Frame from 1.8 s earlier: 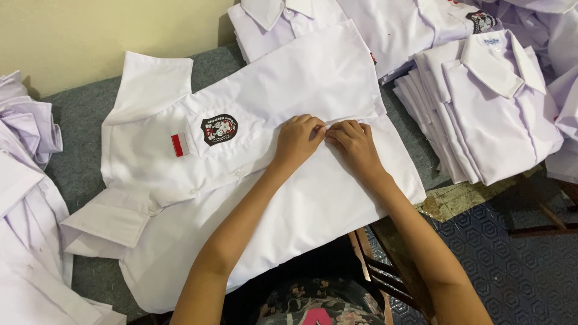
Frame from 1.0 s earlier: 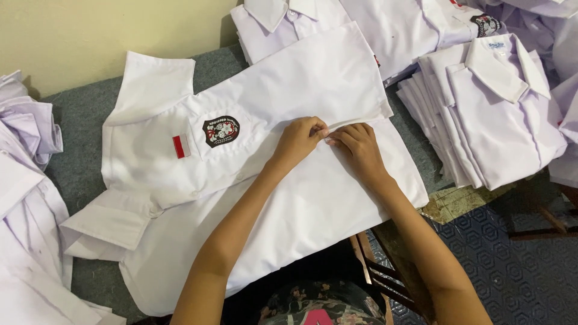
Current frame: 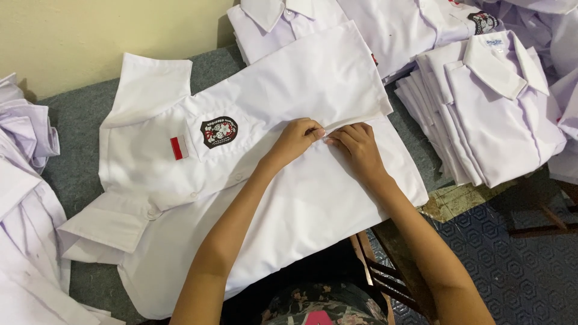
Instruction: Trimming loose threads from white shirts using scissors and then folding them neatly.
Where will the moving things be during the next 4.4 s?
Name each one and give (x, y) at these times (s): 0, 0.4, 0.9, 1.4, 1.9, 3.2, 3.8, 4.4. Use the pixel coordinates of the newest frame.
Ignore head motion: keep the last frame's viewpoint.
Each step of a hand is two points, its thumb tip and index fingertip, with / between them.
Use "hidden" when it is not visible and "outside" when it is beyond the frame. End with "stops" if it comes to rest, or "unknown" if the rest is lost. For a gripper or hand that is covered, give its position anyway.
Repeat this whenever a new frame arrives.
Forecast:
left hand: (323, 132)/(322, 137) (325, 133)/(322, 135) (328, 140)/(324, 134) (324, 137)/(323, 136) (323, 138)/(321, 131) (319, 142)/(316, 143) stops

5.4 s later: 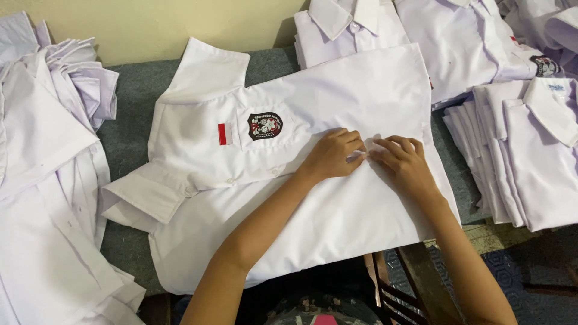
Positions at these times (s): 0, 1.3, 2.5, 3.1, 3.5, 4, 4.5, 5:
pink and black thread snips: hidden hidden hidden hidden (416, 147) (412, 146) (418, 137) (403, 144)
left hand: (363, 156)/(360, 153) (362, 158)/(359, 150) (359, 154)/(358, 149) (362, 151)/(364, 146) (389, 159)/(382, 155) (381, 157)/(378, 152) (382, 156)/(379, 152) (373, 157)/(371, 150)
right hand: (375, 160)/(372, 156) (372, 154)/(373, 154) (370, 153)/(372, 155) (426, 152)/(441, 169) (381, 188)/(380, 178) (408, 153)/(423, 149) (391, 145)/(400, 140) (374, 148)/(385, 138)

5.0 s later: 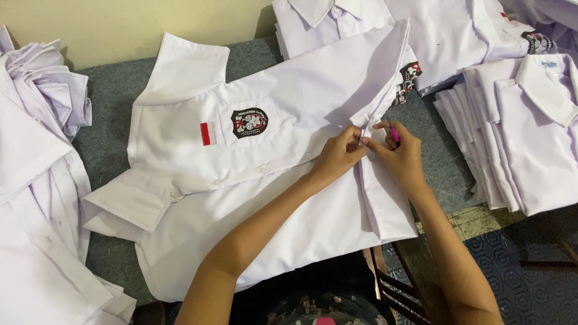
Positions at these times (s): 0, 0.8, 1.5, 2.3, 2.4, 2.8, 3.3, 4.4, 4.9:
pink and black thread snips: (394, 135) (400, 136) (427, 131) (471, 125) (477, 126) (386, 131) (387, 135) (399, 134) (402, 136)
left hand: (363, 149)/(362, 142) (367, 152)/(366, 143) (368, 150)/(365, 145) (336, 124)/(349, 125) (338, 131)/(349, 132) (353, 142)/(349, 142) (352, 134)/(341, 136) (358, 141)/(358, 139) (358, 137)/(353, 136)
right hand: (365, 140)/(376, 129) (368, 136)/(382, 129) (407, 128)/(420, 136) (457, 145)/(470, 132) (454, 129)/(472, 138) (375, 145)/(379, 132) (379, 139)/(381, 127) (390, 138)/(392, 130) (390, 144)/(395, 131)

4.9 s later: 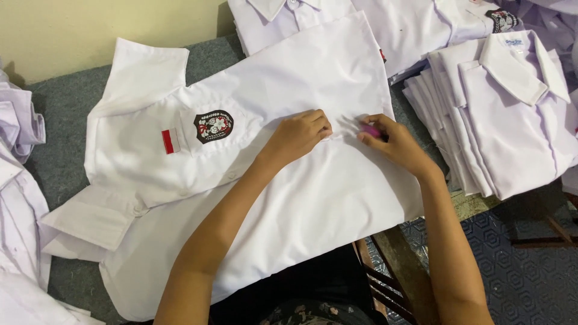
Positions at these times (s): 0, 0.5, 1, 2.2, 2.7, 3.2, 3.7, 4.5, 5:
pink and black thread snips: (368, 130) (338, 141) (355, 125) (341, 132) (350, 127) (349, 144) (347, 143) (346, 142) (365, 120)
left hand: (327, 133)/(323, 132) (323, 140)/(320, 132) (323, 146)/(322, 133) (332, 139)/(324, 134) (330, 134)/(324, 132) (329, 132)/(327, 130) (328, 130)/(326, 132) (330, 131)/(324, 132) (341, 123)/(342, 125)
right hand: (360, 138)/(364, 124) (336, 142)/(333, 138) (343, 130)/(345, 132) (334, 137)/(341, 133) (351, 130)/(351, 131) (344, 149)/(351, 146) (344, 148)/(350, 147) (343, 145)/(348, 144) (349, 124)/(346, 133)

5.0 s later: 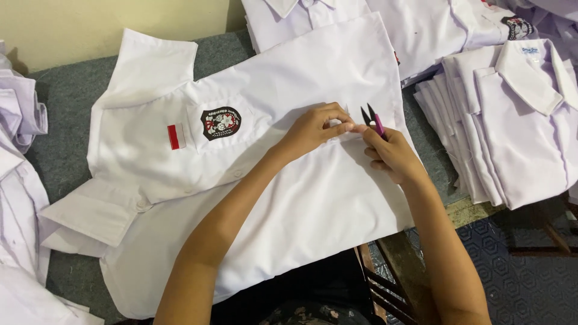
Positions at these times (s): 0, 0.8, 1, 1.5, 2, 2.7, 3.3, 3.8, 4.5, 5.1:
pink and black thread snips: (376, 123) (421, 118) (441, 114) (384, 126) (367, 135) (357, 145) (350, 147) (352, 146) (353, 144) (360, 130)
left hand: (351, 125)/(352, 127) (332, 123)/(329, 118) (324, 140)/(322, 139) (324, 138)/(320, 143) (325, 138)/(324, 139) (329, 134)/(325, 137) (328, 133)/(320, 136) (327, 134)/(319, 136) (329, 132)/(320, 134) (347, 136)/(338, 136)
right hand: (360, 126)/(355, 136) (402, 123)/(405, 125) (417, 113)/(434, 122) (374, 127)/(385, 123) (359, 142)/(367, 129) (348, 154)/(353, 140) (344, 157)/(350, 147) (346, 153)/(351, 147) (348, 151)/(354, 144) (345, 136)/(355, 152)

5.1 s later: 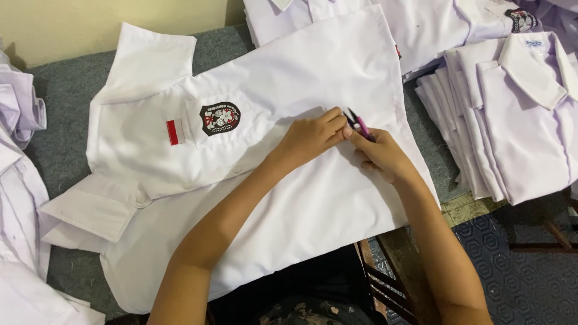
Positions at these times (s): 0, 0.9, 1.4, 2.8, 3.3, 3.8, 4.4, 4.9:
white short-sleeved shirt with crest and flag patch: (258, 165) (261, 165) (261, 165) (258, 164) (269, 187) (228, 198) (237, 199) (243, 217)
pink and black thread snips: (359, 125) (413, 121) (416, 133) stops
left hand: (346, 132)/(337, 132) (369, 186)/(371, 150) (373, 272)/(391, 234) (97, 247)/(101, 262) (27, 166)/(25, 167) (38, 174)/(27, 169) (184, 273)/(175, 248) (188, 283)/(152, 269)
right hand: (344, 132)/(355, 148) (408, 128)/(427, 125) (358, 106)/(353, 82) (395, 60)/(414, 84) (458, 120)/(477, 101) (419, 235)/(410, 226) (279, 138)/(288, 121) (308, 185)/(322, 189)

